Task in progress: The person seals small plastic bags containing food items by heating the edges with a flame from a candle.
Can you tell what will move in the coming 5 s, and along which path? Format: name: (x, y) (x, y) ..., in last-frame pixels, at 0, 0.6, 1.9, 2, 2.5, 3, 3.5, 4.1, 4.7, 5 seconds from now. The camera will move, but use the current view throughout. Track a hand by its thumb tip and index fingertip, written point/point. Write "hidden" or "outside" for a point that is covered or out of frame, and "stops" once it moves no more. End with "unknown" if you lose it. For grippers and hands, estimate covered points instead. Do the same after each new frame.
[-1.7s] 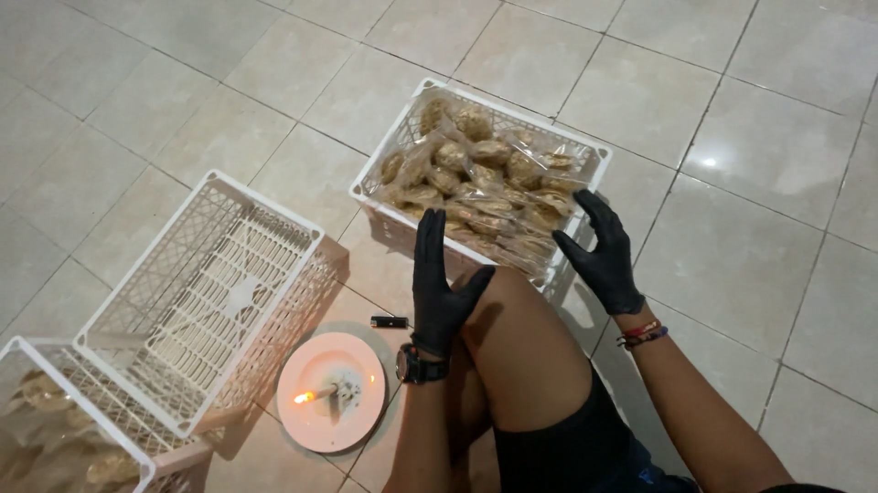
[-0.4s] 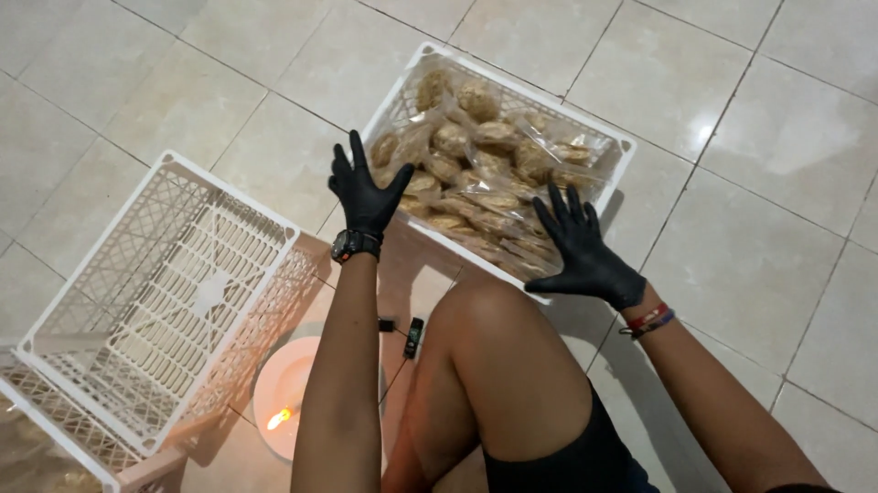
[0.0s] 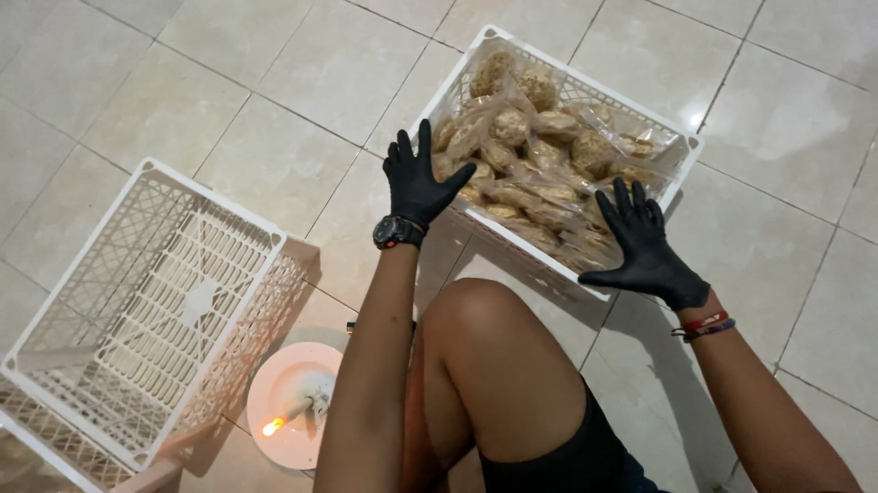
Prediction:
white crate full of bagged crackers: (549, 162) (579, 178) (527, 300) stops
empty white plastic crate: (162, 312) (162, 312) (162, 312) (162, 312) (162, 312) (158, 311) (189, 304) (255, 206) (314, 180) (283, 190)
white crate full of bagged crackers: (34, 463) (34, 463) (34, 463) (34, 463) (34, 463) (17, 471) (53, 455) (9, 415) (106, 339) (81, 369)
left hand: (478, 172)/(424, 122) (486, 178)/(437, 135) (412, 284)/(327, 207) (322, 280)/(238, 212) outside (127, 482)/(102, 483) (152, 463)/(118, 464) (128, 448)/(101, 442) outside/(108, 466) outside
right hand: (579, 285)/(597, 194) (617, 272)/(635, 207) (488, 232)/(499, 137) (394, 249)/(361, 161) (205, 290)/(179, 248) (266, 239)/(279, 225) (301, 235)/(330, 230) (384, 165)/(416, 177) (446, 166)/(470, 165) (374, 191)/(358, 146)

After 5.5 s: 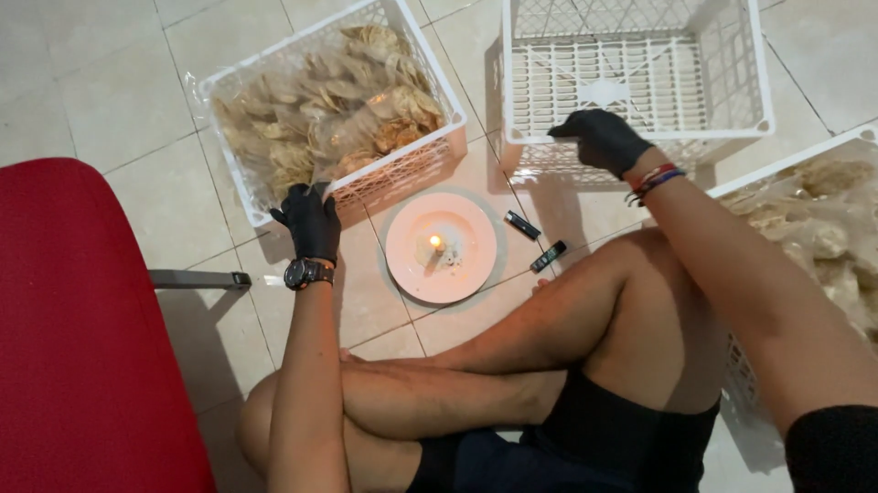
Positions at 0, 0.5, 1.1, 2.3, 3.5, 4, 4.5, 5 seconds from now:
empty white plastic crate: (628, 68) (592, 76) stops
small clear bag of crackers: hidden hidden hidden hidden (415, 87) (435, 153) (456, 194) (463, 247)
left hand: (329, 200)/(319, 188) (317, 208)/(313, 198) (326, 199)/(325, 182) (276, 206)/(249, 189) (271, 203)/(263, 189) (419, 222)/(361, 164) (485, 194)/(474, 173) (484, 256)/(476, 235)
right hand: (578, 142)/(548, 133) (541, 160)/(532, 136) (444, 161)/(421, 138) (421, 109)/(419, 84) (449, 32)/(447, 40) (449, 70)/(445, 76) (487, 140)/(451, 89) (487, 185)/(495, 182)

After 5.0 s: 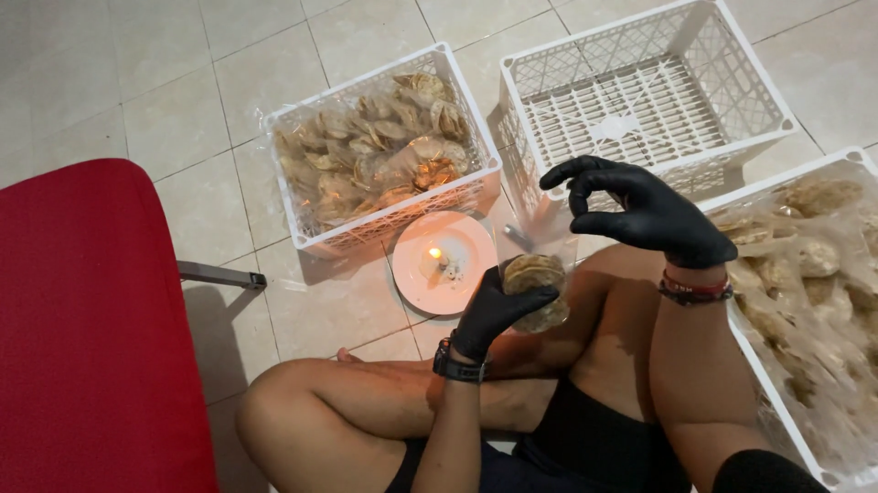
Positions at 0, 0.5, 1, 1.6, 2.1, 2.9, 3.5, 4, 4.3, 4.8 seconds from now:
small clear bag of crackers: (536, 285) (526, 280) (529, 278) (512, 295) (500, 289) (503, 288) (513, 296) (507, 319) (510, 318) (495, 322)
left hand: (555, 293)/(542, 269) (544, 272)/(532, 261) (489, 226)/(512, 228) (460, 237)/(490, 247) (451, 240)/(474, 242) (443, 244)/(460, 248) (466, 250)/(467, 244) (447, 258)/(456, 246) (437, 261)/(446, 247) (435, 268)/(445, 270)
right hand: (570, 225)/(578, 222) (530, 222)/(529, 222) (529, 202)/(525, 219) (502, 234)/(511, 243) (514, 203)/(508, 226) (494, 236)/(493, 244) (502, 225)/(498, 230) (498, 232)/(485, 220) (498, 233)/(488, 220) (513, 251)/(501, 250)

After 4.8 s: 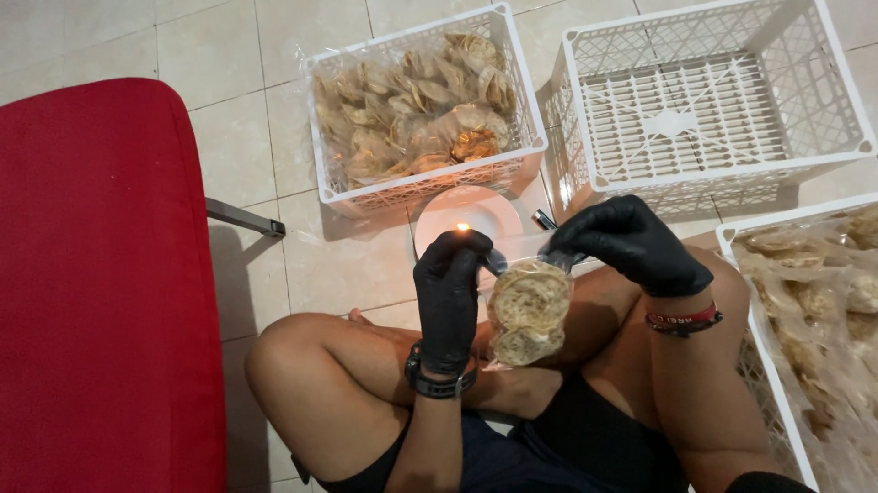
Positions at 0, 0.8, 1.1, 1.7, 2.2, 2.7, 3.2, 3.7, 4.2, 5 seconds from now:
small clear bag of crackers: (530, 308) (518, 293) (519, 287) (503, 293) (515, 283) (512, 276) (500, 284) (485, 290) (473, 294) (474, 288)
left hand: (474, 243)/(486, 247) (482, 266)/(464, 232) (482, 279)/(481, 251) (491, 274)/(491, 271) (488, 273)/(483, 270) (466, 259)/(462, 259) (470, 255)/(476, 242) (451, 264)/(455, 257) (441, 262)/(443, 257) (430, 271)/(438, 271)
right hand: (560, 238)/(548, 235) (546, 258)/(528, 203) (539, 255)/(523, 204) (530, 286)/(500, 234) (523, 252)/(523, 247) (517, 233)/(516, 234) (500, 238)/(503, 242) (499, 239)/(500, 240) (468, 243)/(471, 251) (460, 237)/(467, 244)

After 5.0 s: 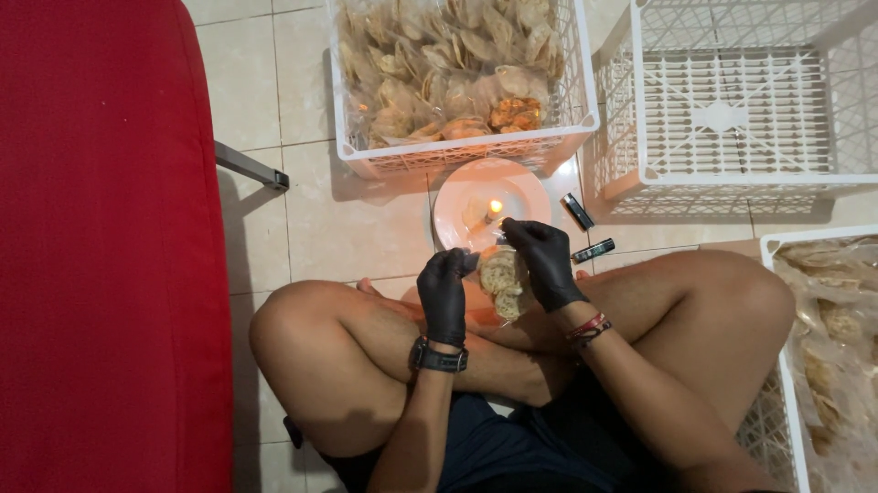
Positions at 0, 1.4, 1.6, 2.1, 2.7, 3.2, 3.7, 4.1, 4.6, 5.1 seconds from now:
small clear bag of crackers: (502, 277) (497, 270) (500, 266) (513, 258) (544, 253) (537, 250) (538, 251) (518, 256) (499, 258) (554, 248)
left hand: (455, 252)/(463, 254) (447, 253)/(455, 254) (443, 249)/(453, 250) (468, 234)/(477, 233) (514, 216)/(519, 217) (504, 213)/(509, 214) (504, 213)/(510, 214) (478, 223)/(484, 223) (457, 231)/(465, 230) (517, 220)/(517, 219)
right hand: (496, 220)/(500, 229) (492, 213)/(497, 224) (498, 211)/(502, 220) (521, 205)/(526, 209) (570, 210)/(572, 217) (564, 202)/(569, 209) (562, 203)/(566, 209) (538, 206)/(541, 212) (513, 209)/(515, 212) (576, 203)/(579, 209)

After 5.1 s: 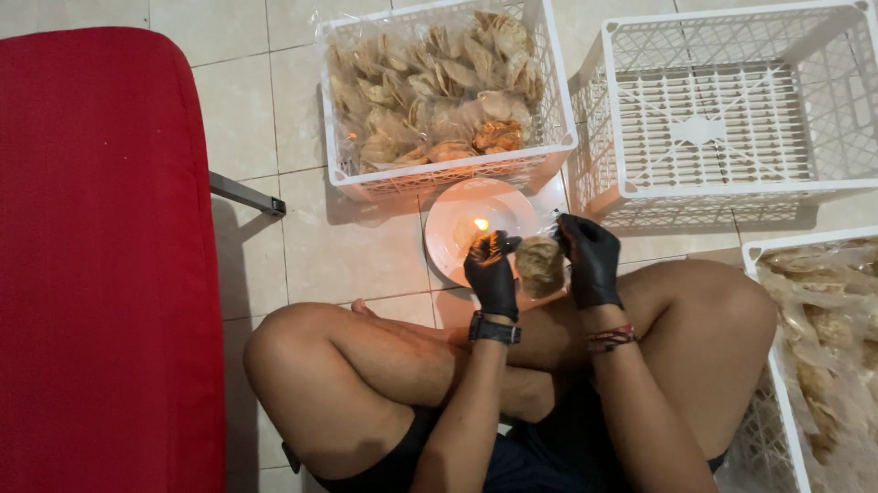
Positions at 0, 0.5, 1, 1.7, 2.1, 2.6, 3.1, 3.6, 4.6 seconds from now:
small clear bag of crackers: (539, 262) (533, 259) (521, 258) (481, 277) (484, 277) (525, 262) (506, 267) (466, 285) (518, 333)
left hand: (502, 236)/(502, 234) (496, 225)/(503, 227) (482, 231)/(489, 231) (437, 255)/(443, 256) (441, 256)/(449, 255) (491, 241)/(491, 238) (464, 239)/(470, 242) (427, 264)/(432, 265) (449, 295)/(469, 265)
right hand: (558, 217)/(562, 222) (550, 210)/(556, 215) (531, 210)/(537, 211) (484, 226)/(488, 231) (489, 227)/(492, 231) (546, 221)/(547, 228) (518, 221)/(522, 224) (480, 241)/(481, 246) (523, 302)/(529, 295)

